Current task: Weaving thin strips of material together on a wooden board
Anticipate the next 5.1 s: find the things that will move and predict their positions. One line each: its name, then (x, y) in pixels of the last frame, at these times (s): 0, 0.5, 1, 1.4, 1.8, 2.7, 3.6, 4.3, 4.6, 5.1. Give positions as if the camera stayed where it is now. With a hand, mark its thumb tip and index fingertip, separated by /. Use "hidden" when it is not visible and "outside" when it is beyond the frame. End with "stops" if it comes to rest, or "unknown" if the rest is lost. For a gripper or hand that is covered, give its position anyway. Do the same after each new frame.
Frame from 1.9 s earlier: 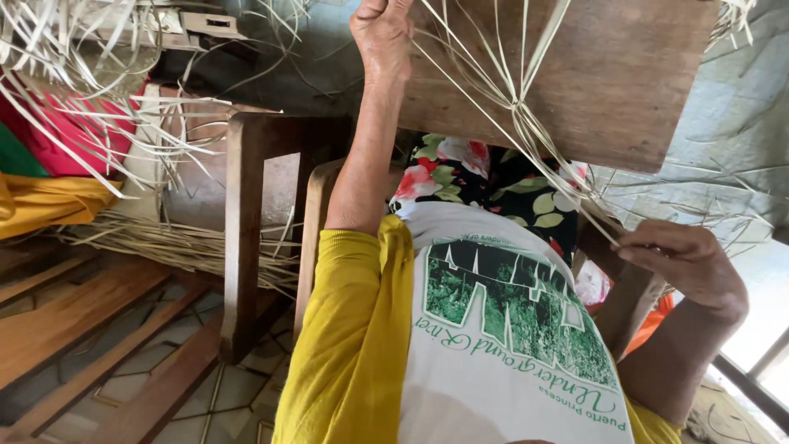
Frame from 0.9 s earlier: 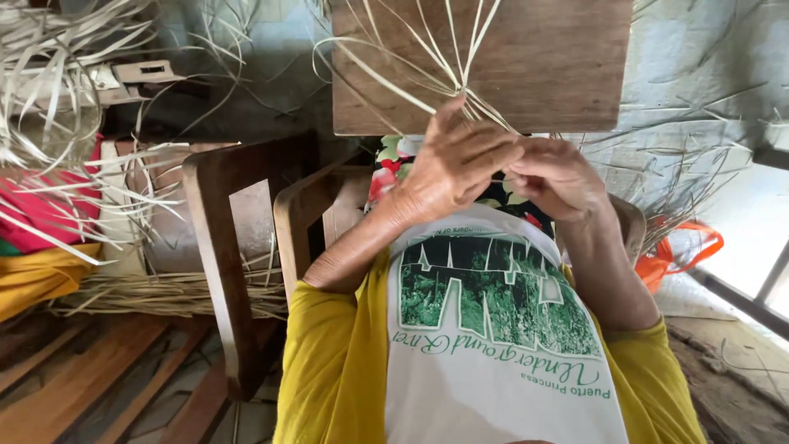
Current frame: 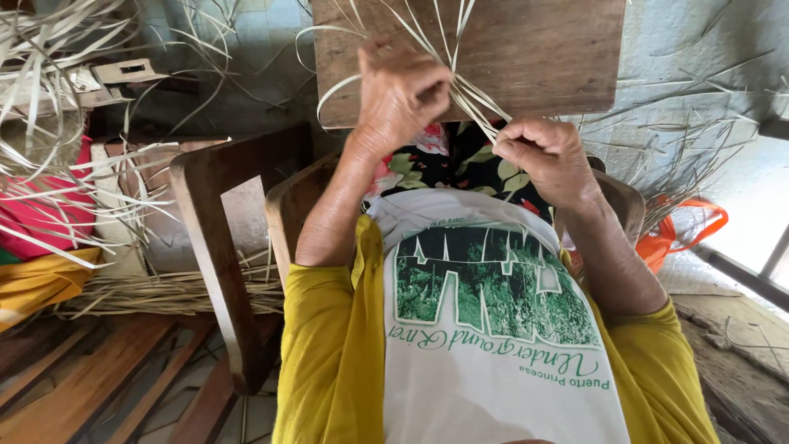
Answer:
left hand: (441, 80)/(441, 95) (417, 62)/(401, 40) (477, 108)/(474, 104) (449, 103)/(443, 105) (442, 111)/(446, 117) (472, 136)/(466, 136) (406, 107)/(412, 86) (463, 113)/(456, 113) (429, 113)/(425, 126) (419, 86)/(416, 89)
right hand: (495, 145)/(496, 151) (497, 135)/(494, 133) (482, 115)/(484, 110) (501, 116)/(498, 113) (520, 123)/(512, 103) (482, 147)/(482, 148) (485, 129)/(480, 137) (474, 111)/(471, 111) (531, 62)/(522, 69) (528, 77)/(530, 55)

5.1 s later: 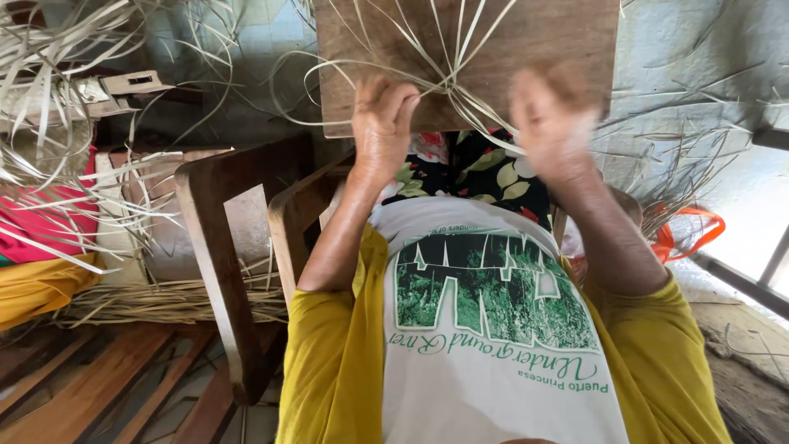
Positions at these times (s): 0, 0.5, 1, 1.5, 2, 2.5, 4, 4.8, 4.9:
bundle of pale weaving strips: (449, 84) (439, 94) (434, 97) (433, 92) (439, 95) (441, 92) (453, 84) (448, 77) (449, 78)
left hand: (417, 95)/(414, 98) (435, 94)/(429, 94) (425, 94)/(422, 103) (431, 95)/(428, 98) (427, 98)/(431, 96) (430, 94)/(432, 89) (444, 83)/(449, 80) (442, 82)/(441, 87) (442, 83)/(440, 86)
right hand: (523, 86)/(524, 65) (456, 113)/(451, 108) (452, 112)/(449, 109) (447, 87)/(439, 87) (445, 117)/(447, 115) (446, 107)/(455, 109) (457, 96)/(453, 109) (455, 72)/(444, 69) (456, 72)/(444, 69)

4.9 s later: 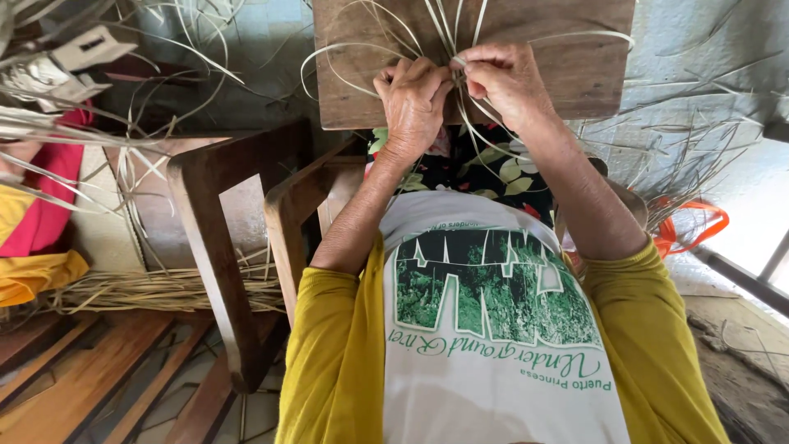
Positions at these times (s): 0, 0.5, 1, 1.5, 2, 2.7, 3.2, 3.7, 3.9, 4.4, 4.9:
bundle of pale weaving strips: (456, 74) (458, 75) (456, 82) (458, 82) (459, 83) (455, 79) (453, 79) (458, 93) (461, 94) (458, 85) (455, 84)
right hand: (464, 68)/(452, 65) (464, 63)/(461, 61) (459, 90)/(458, 87) (469, 85)/(471, 91) (469, 91)/(469, 96) (464, 93)/(456, 89) (464, 75)/(460, 67) (462, 108)/(471, 111) (463, 114)/(472, 112) (469, 128)/(459, 115) (466, 108)/(458, 92)

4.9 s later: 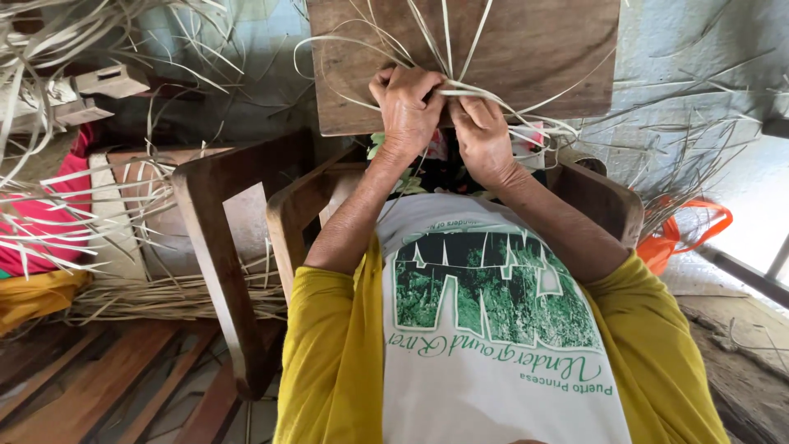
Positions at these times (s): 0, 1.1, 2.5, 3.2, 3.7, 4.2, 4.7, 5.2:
left hand: (445, 82)/(444, 85) (444, 82)/(437, 83) (432, 93)/(432, 87) (428, 83)/(424, 87) (426, 94)/(424, 93) (423, 94)/(419, 85) (434, 78)/(437, 77) (434, 65)/(418, 82)
right hand: (459, 112)/(450, 96) (463, 105)/(456, 98) (444, 78)/(442, 75) (443, 78)/(441, 76) (441, 77)/(440, 76) (443, 79)/(442, 77) stops

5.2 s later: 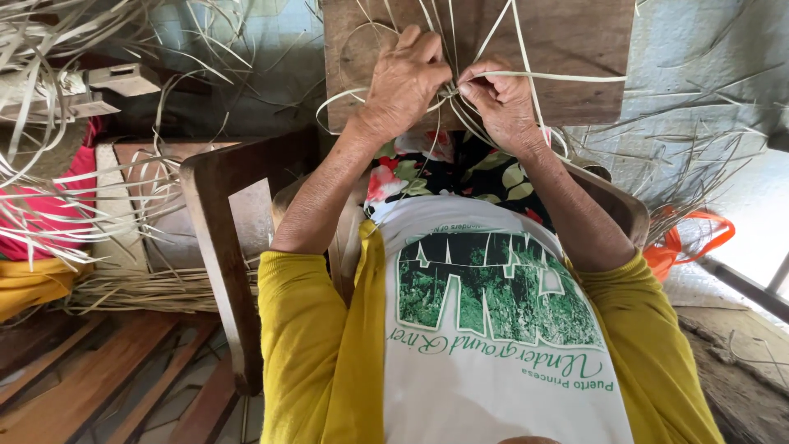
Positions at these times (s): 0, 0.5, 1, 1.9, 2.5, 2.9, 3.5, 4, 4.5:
left hand: (449, 67)/(432, 83) (439, 92)/(444, 96) (440, 71)/(435, 69) (443, 85)/(427, 97) (434, 92)/(434, 95) (435, 94)/(434, 93) (440, 88)/(434, 94) (447, 91)/(441, 98) (457, 99)/(452, 101)
right hand: (460, 85)/(458, 82) (454, 87)/(455, 81) (451, 86)/(454, 84) (452, 86)/(450, 87) (443, 78)/(446, 79) (440, 91)/(444, 92) (485, 77)/(480, 81) (504, 100)/(532, 79) (513, 65)/(505, 66)

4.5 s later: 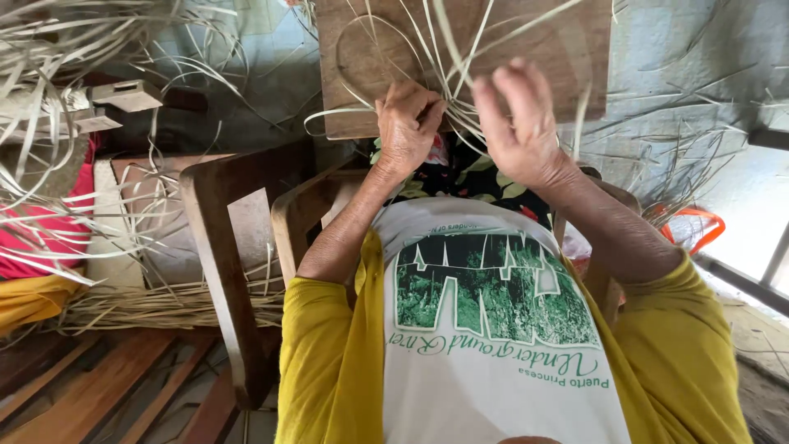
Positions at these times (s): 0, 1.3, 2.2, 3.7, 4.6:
bundle of pale weaving strips: (449, 104) (454, 102) (455, 115) (458, 127) (453, 126)
left hand: (446, 103)/(441, 106) (450, 106)/(448, 109) (469, 126)/(464, 112) (455, 117)/(461, 96) (458, 103)/(459, 101)
right hand: (496, 68)/(488, 69) (456, 120)/(457, 119) (458, 130)/(463, 143) (469, 138)/(468, 139) (463, 139)/(470, 126)

